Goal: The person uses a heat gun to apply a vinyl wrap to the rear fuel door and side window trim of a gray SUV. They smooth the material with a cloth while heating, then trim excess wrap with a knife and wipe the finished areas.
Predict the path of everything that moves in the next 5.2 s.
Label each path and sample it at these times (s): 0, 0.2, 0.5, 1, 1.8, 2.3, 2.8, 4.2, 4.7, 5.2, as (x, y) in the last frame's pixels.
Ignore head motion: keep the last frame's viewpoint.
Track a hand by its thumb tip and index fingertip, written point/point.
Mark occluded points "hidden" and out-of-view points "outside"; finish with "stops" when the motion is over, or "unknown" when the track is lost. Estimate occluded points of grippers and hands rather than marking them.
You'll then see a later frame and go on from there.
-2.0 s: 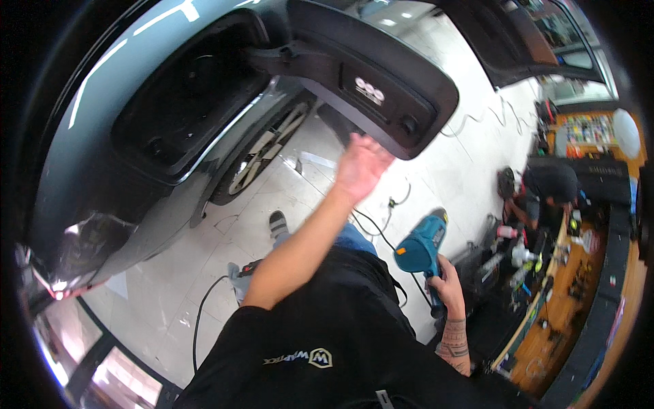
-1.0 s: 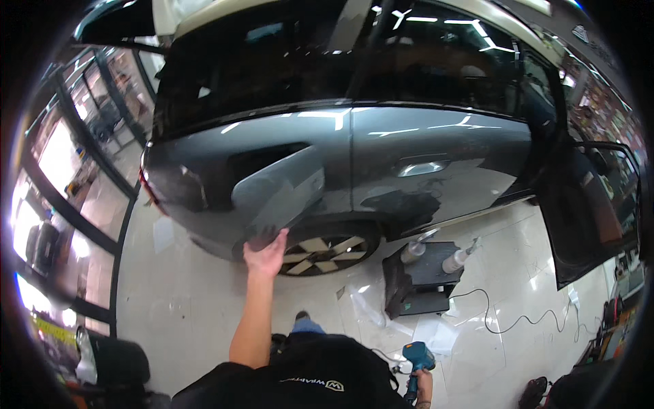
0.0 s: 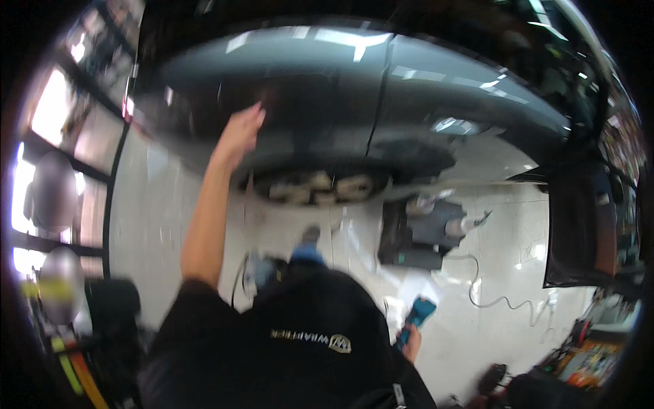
teal Makita heat gun: (418, 315) (418, 317) (426, 326) (477, 304) (489, 304) (485, 308) (473, 310) (450, 291) (444, 290) (443, 299)
gray microfiber cloth: (262, 272) (262, 272) (266, 293) (365, 298) (437, 296) (418, 287) (400, 294) (394, 275) (396, 301) (359, 306)
left hand: (258, 114)/(260, 108) (260, 179)/(262, 173) (269, 303)/(262, 295) (349, 305)/(360, 284) (391, 291)/(389, 292) (378, 257)/(392, 260) (391, 301)/(403, 294) (382, 273)/(390, 266) (391, 300)/(400, 293) (328, 291)/(334, 271)
right hand: (410, 325)/(406, 328) (410, 331)/(408, 332) (418, 337)/(417, 339) (456, 326)/(459, 301) (464, 302)/(480, 292) (456, 308)/(472, 297) (446, 309)/(466, 301) (415, 301)/(440, 289) (414, 303)/(438, 287) (410, 314)/(421, 293)

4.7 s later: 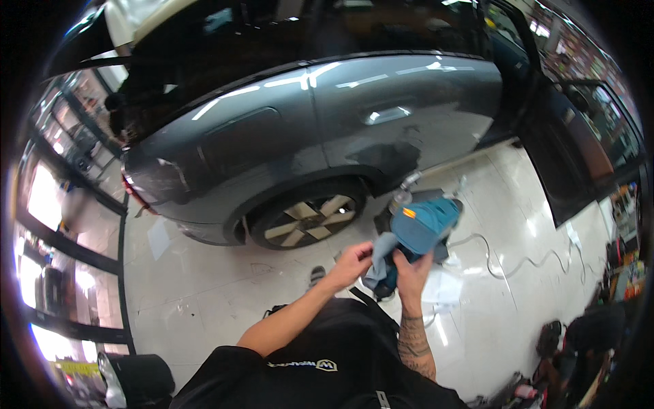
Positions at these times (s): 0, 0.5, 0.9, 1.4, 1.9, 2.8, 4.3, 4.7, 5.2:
teal Makita heat gun: (420, 231) (421, 239) (423, 226) (348, 198) (369, 164) (417, 134) outside outside (364, 13)
gray microfiber cloth: (381, 258) (350, 273) (373, 265) (334, 250) (337, 209) (356, 145) (256, 19) (254, 11) (255, 20)
left hand: (376, 257)/(383, 250) (317, 263)/(320, 250) (283, 321)/(279, 321) (328, 230)/(343, 234) (309, 213)/(317, 229) (337, 140)/(346, 137) outside outside outside
right hand: (396, 252)/(415, 233) (398, 263)/(403, 245) (400, 255)/(406, 239) (337, 229)/(349, 211) (357, 188)/(364, 178) (406, 151)/(412, 148) outside outside (386, 24)/(356, 23)

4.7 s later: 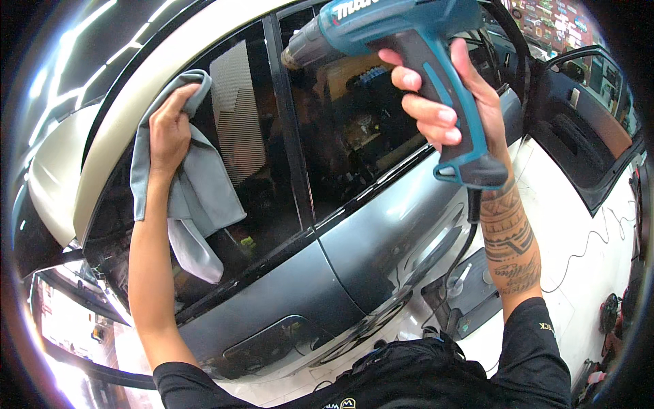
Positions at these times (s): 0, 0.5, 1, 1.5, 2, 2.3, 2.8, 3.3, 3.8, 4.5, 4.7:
teal Makita heat gun: (414, 36) (406, 141) (409, 72) (533, 90) (578, 143) (571, 151) (569, 157) (570, 156) stops
gray microfiber cloth: (189, 174) (202, 186) (207, 199) (223, 133) (226, 120) (222, 125) (240, 156) (254, 219) (262, 235) (239, 202) (225, 167)
left hand: (184, 111)/(199, 84) (193, 95)/(187, 88) (220, 150)/(227, 133) (225, 67)/(252, 37) (238, 45)/(257, 28) (239, 54)/(260, 35) (245, 100)/(268, 70) (261, 173)/(279, 139) (266, 196)/(272, 167) (250, 145)/(282, 137) (231, 96)/(269, 91)
right hand: (463, 41)/(380, 55) (460, 165)/(396, 172) (455, 92)/(391, 99) (562, 152)/(508, 102) (589, 198)/(563, 152) (582, 205)/(557, 163) (581, 208)/(556, 168) (585, 209)/(557, 169) (586, 208)/(558, 168) stops

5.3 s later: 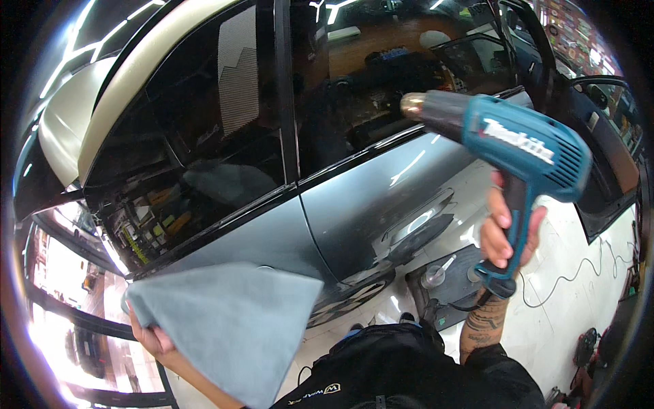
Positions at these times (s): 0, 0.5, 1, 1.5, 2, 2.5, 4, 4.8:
teal Makita heat gun: (516, 153) (272, 282) (303, 67) (161, 23) (93, 88) (130, 47) (127, 64) hidden
gray microfiber cloth: (233, 319) (245, 324) (231, 334) (129, 240) (158, 221) (151, 205) (148, 190) (217, 90)
left hand: (130, 302)/(138, 288) (234, 323)/(242, 317) (223, 308)/(231, 302) (121, 240)/(125, 232) (142, 180)/(141, 174) (143, 159)/(138, 150) (140, 137)/(135, 130) (258, 28)/(247, 31)
right hand: (546, 211)/(491, 174) (305, 324)/(299, 275) (343, 120)/(304, 104) unknown

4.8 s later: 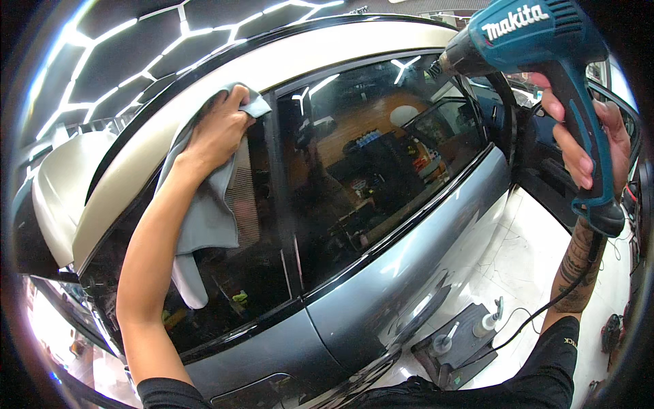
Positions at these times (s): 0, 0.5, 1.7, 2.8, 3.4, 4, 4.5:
teal Makita heat gun: (542, 51) (547, 74) hidden (503, 59) (499, 52) (521, 67) (518, 62)
gray microfiber cloth: (209, 189) (219, 188) (152, 262) (157, 230) (165, 217) (189, 195) (203, 194)
left hand: (249, 122)/(238, 124) (247, 114)/(239, 112) (152, 196)/(144, 194) (178, 162)/(171, 163) (195, 149)/(186, 150) (226, 127)/(216, 128) (237, 118)/(227, 119)
right hand: (589, 85)/(540, 81) (601, 114)/(552, 103) unknown

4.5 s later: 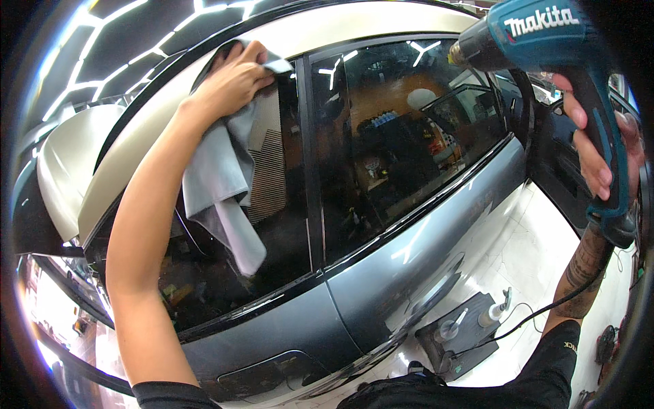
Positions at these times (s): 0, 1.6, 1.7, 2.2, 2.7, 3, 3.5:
teal Makita heat gun: (557, 53) (68, 201) (80, 214) (87, 225) (102, 217) (117, 244) (102, 201)
gray microfiber cloth: (222, 158) (161, 295) (156, 298) (157, 297) (160, 298) (159, 303) (159, 305)
left hand: (263, 80)/(252, 82) (128, 235)/(127, 234) (124, 239)/(125, 238) (125, 240)/(126, 239) (125, 244)/(127, 242) (126, 251)/(129, 248) (129, 253)/(126, 251)

